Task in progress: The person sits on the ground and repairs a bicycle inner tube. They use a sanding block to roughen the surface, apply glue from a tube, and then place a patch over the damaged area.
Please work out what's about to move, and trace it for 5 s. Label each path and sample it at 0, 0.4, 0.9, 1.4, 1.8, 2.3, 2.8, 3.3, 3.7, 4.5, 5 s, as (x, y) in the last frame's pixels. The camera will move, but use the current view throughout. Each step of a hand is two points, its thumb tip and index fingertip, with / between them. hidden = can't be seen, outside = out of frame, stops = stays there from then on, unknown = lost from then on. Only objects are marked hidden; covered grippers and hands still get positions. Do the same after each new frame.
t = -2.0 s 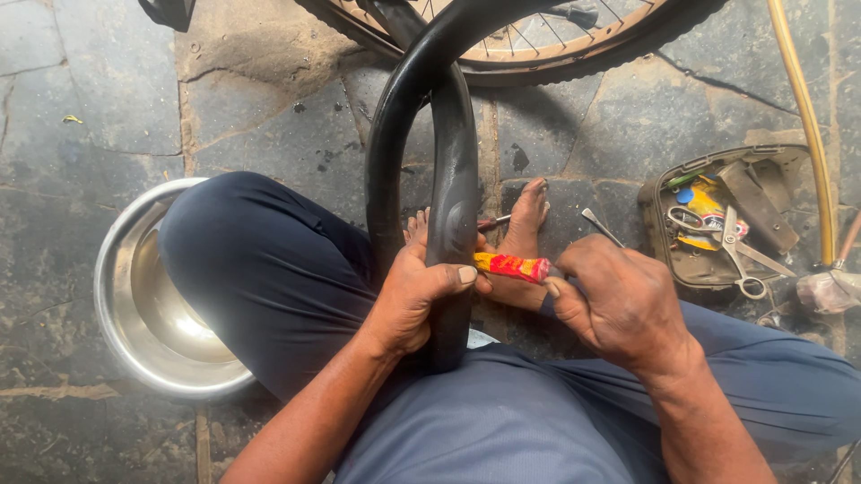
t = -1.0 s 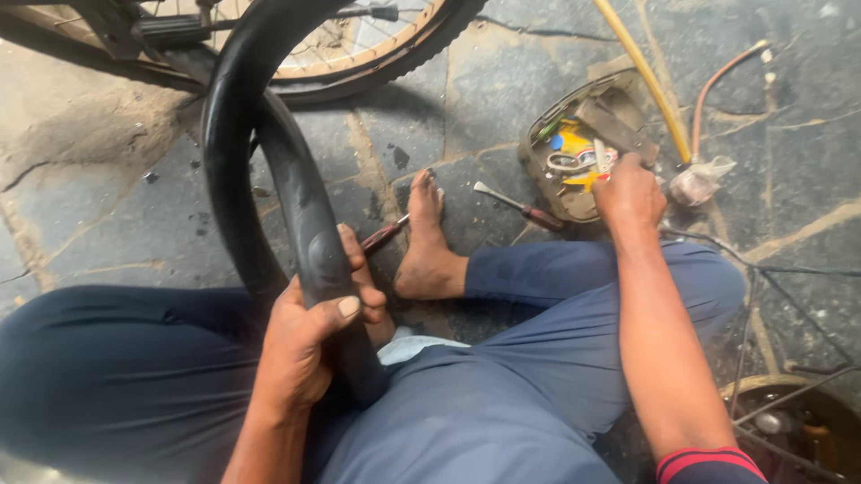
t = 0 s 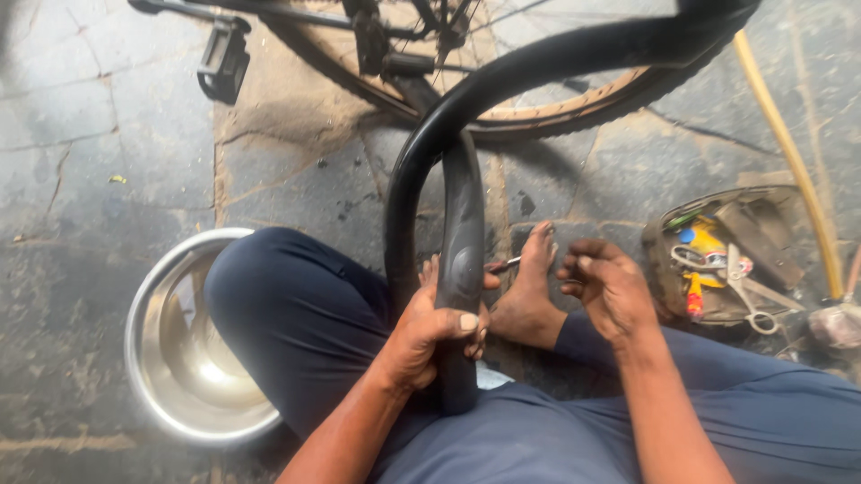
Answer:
black bicycle inner tube: (463, 215) (476, 207) (449, 169) (469, 185) (525, 196) (513, 199) (509, 201) (514, 204) (494, 197) (513, 213) (494, 216)
small round rubber patch: hidden hidden hidden hidden (551, 265) (518, 224) (482, 181) hidden hidden hidden hidden
left hand: (467, 319)/(493, 280) (473, 313)/(503, 272) (415, 272)/(461, 227) (452, 290)/(485, 253) (537, 302)/(542, 266) (516, 307)/(549, 263) (515, 309)/(546, 268) (519, 307)/(548, 267) (510, 303)/(538, 258) (519, 303)/(543, 264) (513, 315)/(539, 260)
right hand: (585, 261)/(578, 250) (533, 269)/(519, 254) (487, 274)/(476, 269) (495, 291)/(485, 294) (540, 234)/(528, 239) (488, 195)/(468, 182) (483, 175)/(479, 173) (485, 170)/(487, 173) (471, 179)/(466, 179) (571, 266)/(558, 261) (578, 266)/(566, 267)

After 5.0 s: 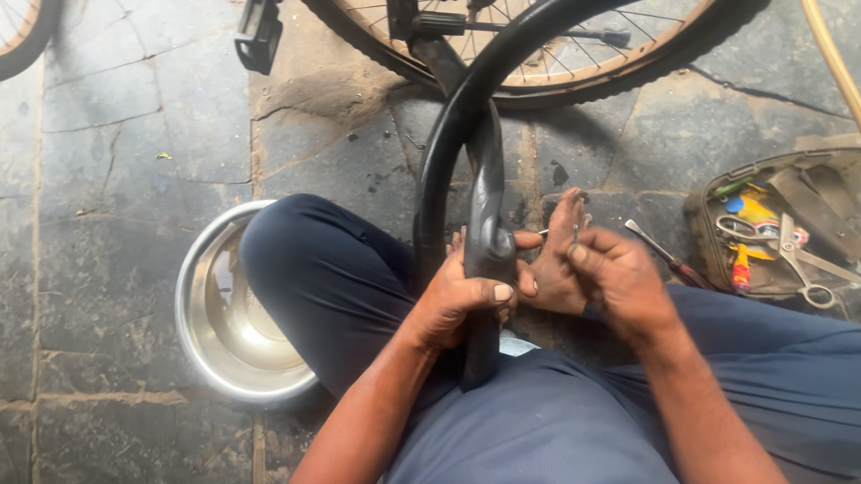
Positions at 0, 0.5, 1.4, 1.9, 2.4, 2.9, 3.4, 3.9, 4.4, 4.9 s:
black bicycle inner tube: (486, 195) (485, 189) (514, 187) (498, 188) (500, 173) (493, 192) (485, 172) (480, 183) stops
small round rubber patch: hidden hidden hidden hidden (549, 285) (527, 284) (527, 267) stops
small metal valve pin: (576, 233) (618, 221) (611, 232) stops
left hand: (504, 293)/(535, 239) (503, 272)/(503, 234) (499, 295)/(519, 237) (493, 286)/(516, 243) (518, 281)/(510, 222) (510, 281)/(504, 223) (504, 272)/(496, 211) (504, 269)/(492, 208) stops
right hand: (579, 247)/(567, 249) (621, 231)/(633, 229) (539, 160)/(525, 177) (564, 184)/(568, 193) (569, 280)/(571, 262) (535, 293)/(540, 278) (534, 279)/(545, 273) (514, 286)/(528, 260) (522, 279)/(527, 259) (583, 231)/(579, 217)

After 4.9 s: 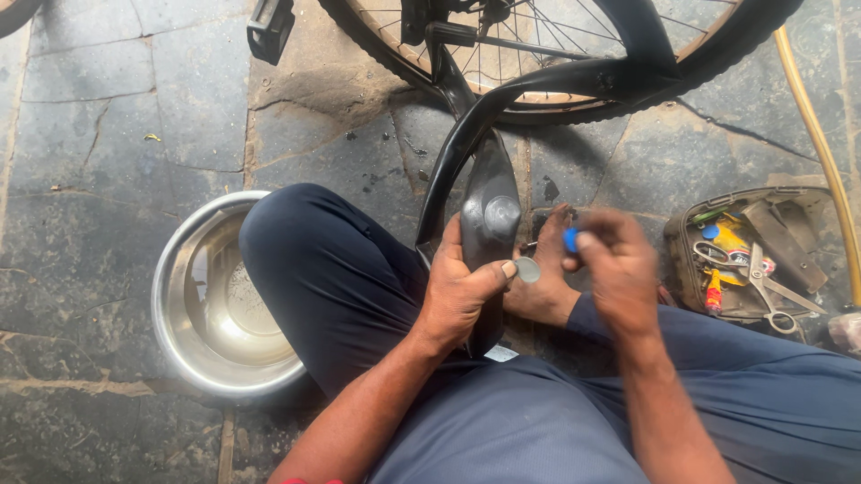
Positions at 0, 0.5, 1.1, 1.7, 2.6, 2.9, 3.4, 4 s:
black bicycle inner tube: (491, 188) (499, 188) (500, 190) (515, 199) (508, 197) (490, 200) (539, 214) (543, 215)
small round rubber patch: (526, 270) (533, 272) (541, 273) (533, 282) (526, 280) (559, 269) (569, 243) (544, 264)
blue patch backing film: (570, 241) (651, 294) stops
left hand: (511, 265)/(494, 207) (515, 271)/(500, 215) (520, 273)/(504, 216) (528, 281)/(509, 218) (518, 276)/(505, 219) (501, 270)/(499, 229) (516, 305)/(536, 265) (524, 311)/(538, 262)
right hand: (579, 238)/(576, 225) (551, 276)/(547, 270) (558, 276)/(555, 273) (545, 281)/(545, 271) (535, 280)/(532, 277) (573, 265)/(568, 259) (582, 250)/(583, 243) (551, 279)/(558, 266)

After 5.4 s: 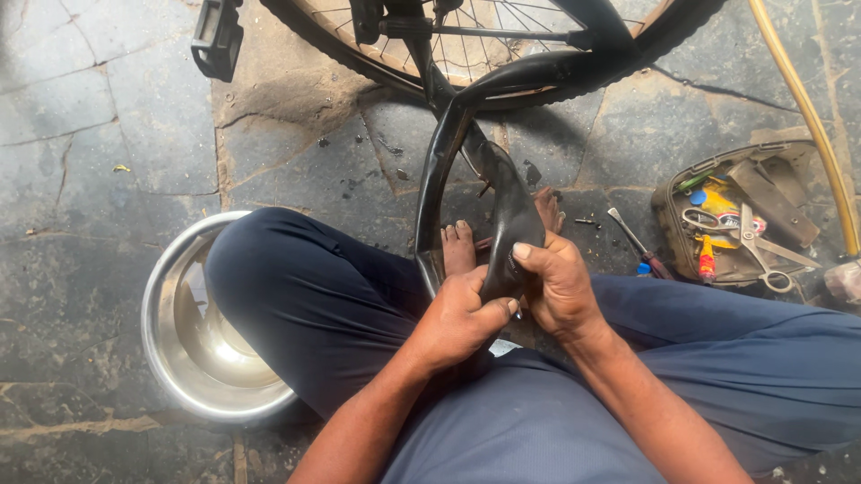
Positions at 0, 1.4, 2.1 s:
small round rubber patch: (518, 262) (524, 262) (501, 257)
left hand: (510, 304)/(515, 293) (511, 300)/(514, 293) (491, 287)/(493, 287)
right hand: (521, 246)/(505, 241) (542, 248)/(510, 244) (504, 267)/(491, 250)

